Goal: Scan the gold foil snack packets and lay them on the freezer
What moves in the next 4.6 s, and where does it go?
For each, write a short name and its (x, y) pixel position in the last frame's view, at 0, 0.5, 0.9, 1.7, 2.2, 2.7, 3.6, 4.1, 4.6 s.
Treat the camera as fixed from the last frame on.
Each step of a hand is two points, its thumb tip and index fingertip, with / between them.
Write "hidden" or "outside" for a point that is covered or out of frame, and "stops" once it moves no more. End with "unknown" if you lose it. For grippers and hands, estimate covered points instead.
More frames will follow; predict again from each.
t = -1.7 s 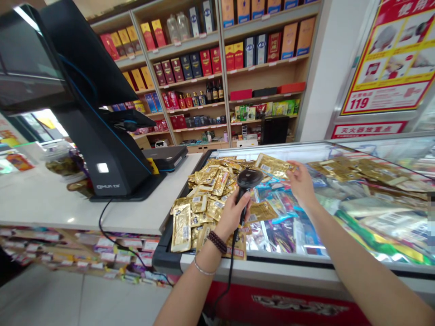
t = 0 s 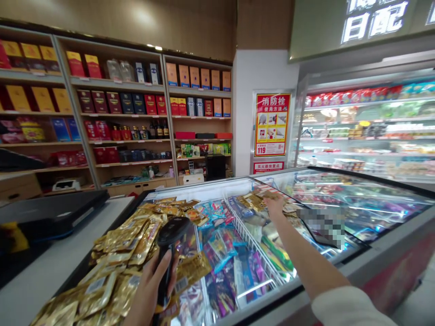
black handheld barcode scanner: (170, 243) (165, 240) (150, 241) (148, 241) (150, 241) (159, 241) (154, 241) (154, 240) (148, 240)
gold foil snack packet: hidden hidden hidden (181, 238) (194, 212) (199, 205) (221, 202) hidden hidden
left hand: (173, 248)/(174, 259) (169, 247)/(170, 262) (154, 245)/(159, 255) (152, 244)/(161, 243) (153, 245)/(163, 245) (161, 249)/(171, 249) (157, 246)/(167, 242) (157, 246)/(167, 246) (150, 246)/(162, 239)

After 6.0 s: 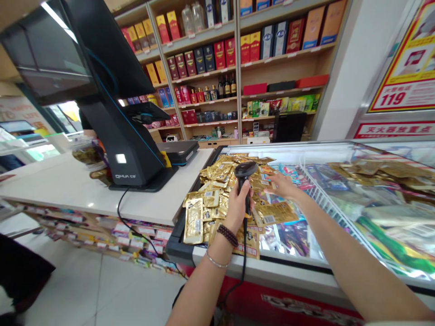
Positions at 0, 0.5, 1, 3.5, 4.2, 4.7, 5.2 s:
black handheld barcode scanner: (244, 177) (244, 177) (249, 178) (236, 174) (240, 176) (244, 177) (253, 177)
gold foil snack packet: (261, 183) (268, 178) (271, 173) hidden hidden hidden hidden
gold foil snack packet: hidden hidden hidden hidden (261, 187) (277, 182) (286, 158)
left hand: (251, 178)/(252, 183) (252, 179)/(252, 183) (257, 182)/(257, 186) (242, 176)/(243, 185) (249, 177)/(248, 184) (253, 179)/(251, 185) (261, 183)/(256, 192)
right hand: (263, 190)/(263, 180) (268, 176)/(278, 171) (276, 170)/(278, 169) (298, 153)/(303, 150) (258, 188)/(265, 185) (282, 172)/(286, 174) (296, 159)/(302, 161)

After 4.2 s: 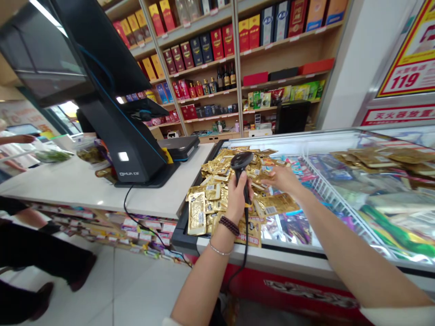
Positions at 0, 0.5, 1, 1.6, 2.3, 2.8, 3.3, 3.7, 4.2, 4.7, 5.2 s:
black handheld barcode scanner: (241, 168) (245, 169) (253, 169) (259, 171) (251, 169) (251, 170) (247, 168) (244, 169) (248, 169) (257, 169) (258, 171)
gold foil snack packet: (262, 179) (279, 174) (288, 150) (288, 152) (325, 151) hidden hidden hidden hidden hidden hidden
gold foil snack packet: (278, 205) (278, 205) (278, 205) (278, 205) (278, 205) (278, 205) (278, 205) (271, 201) (286, 162) (283, 157) (288, 153)
left hand: (248, 169)/(248, 176) (253, 171)/(251, 177) (261, 174)/(257, 184) (265, 177)/(260, 188) (259, 173)/(257, 181) (257, 174)/(256, 177) (253, 171)/(253, 179) (251, 171)/(252, 175) (256, 173)/(254, 179) (263, 175)/(258, 186) (264, 176)/(259, 186)
right hand: (260, 180)/(267, 178) (283, 163)/(288, 165) (298, 150)/(304, 151) (298, 151)/(302, 152) (335, 150)/(338, 155) unknown

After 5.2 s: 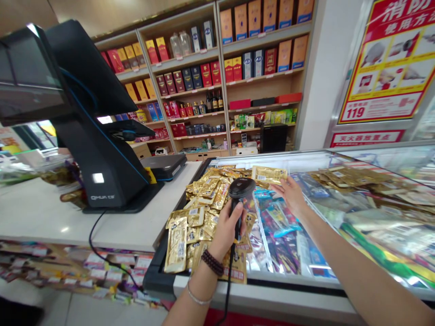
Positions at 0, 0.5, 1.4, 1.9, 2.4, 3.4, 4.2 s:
black handheld barcode scanner: (240, 195) (239, 194) (238, 194) (237, 194) (227, 191) (231, 191) (241, 195)
gold foil snack packet: hidden hidden hidden hidden hidden (263, 192) (264, 181)
left hand: (245, 201)/(242, 210) (244, 200)/(242, 210) (247, 203)/(241, 211) (242, 200)/(240, 210) (232, 195)/(234, 198) (237, 197)/(238, 200) (246, 202)/(243, 212)

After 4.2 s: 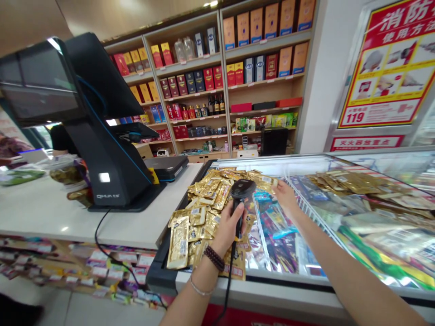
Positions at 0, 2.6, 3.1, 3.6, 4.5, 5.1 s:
black handheld barcode scanner: (241, 196) (219, 191) (221, 190) (221, 191) (228, 192) (239, 194)
gold foil snack packet: hidden hidden (243, 206) (244, 204) (269, 183) (264, 181)
left hand: (246, 202)/(243, 212) (225, 193)/(228, 200) (226, 194)/(229, 197) (227, 193)/(230, 194) (234, 194)/(235, 200) (244, 200)/(241, 209)
right hand: (266, 183)/(266, 181) (259, 177)/(258, 173) (243, 200)/(241, 200) (247, 198)/(243, 202) (277, 186)/(276, 187) (270, 188)/(270, 185)

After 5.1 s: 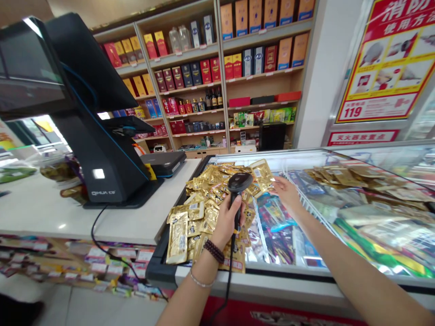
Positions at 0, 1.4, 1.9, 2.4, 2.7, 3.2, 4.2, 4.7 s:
black handheld barcode scanner: (238, 188) (235, 188) (228, 186) (226, 187) (228, 187) (232, 186) (236, 187) (227, 186)
gold foil snack packet: hidden hidden hidden (245, 186) (255, 184) (263, 170) (266, 168) (317, 167)
left hand: (244, 195)/(240, 203) (240, 193)/(238, 206) (235, 190)/(235, 202) (232, 190)/(234, 194) (235, 190)/(236, 196) (237, 192)/(235, 202) (241, 193)/(239, 206) (235, 190)/(232, 198)

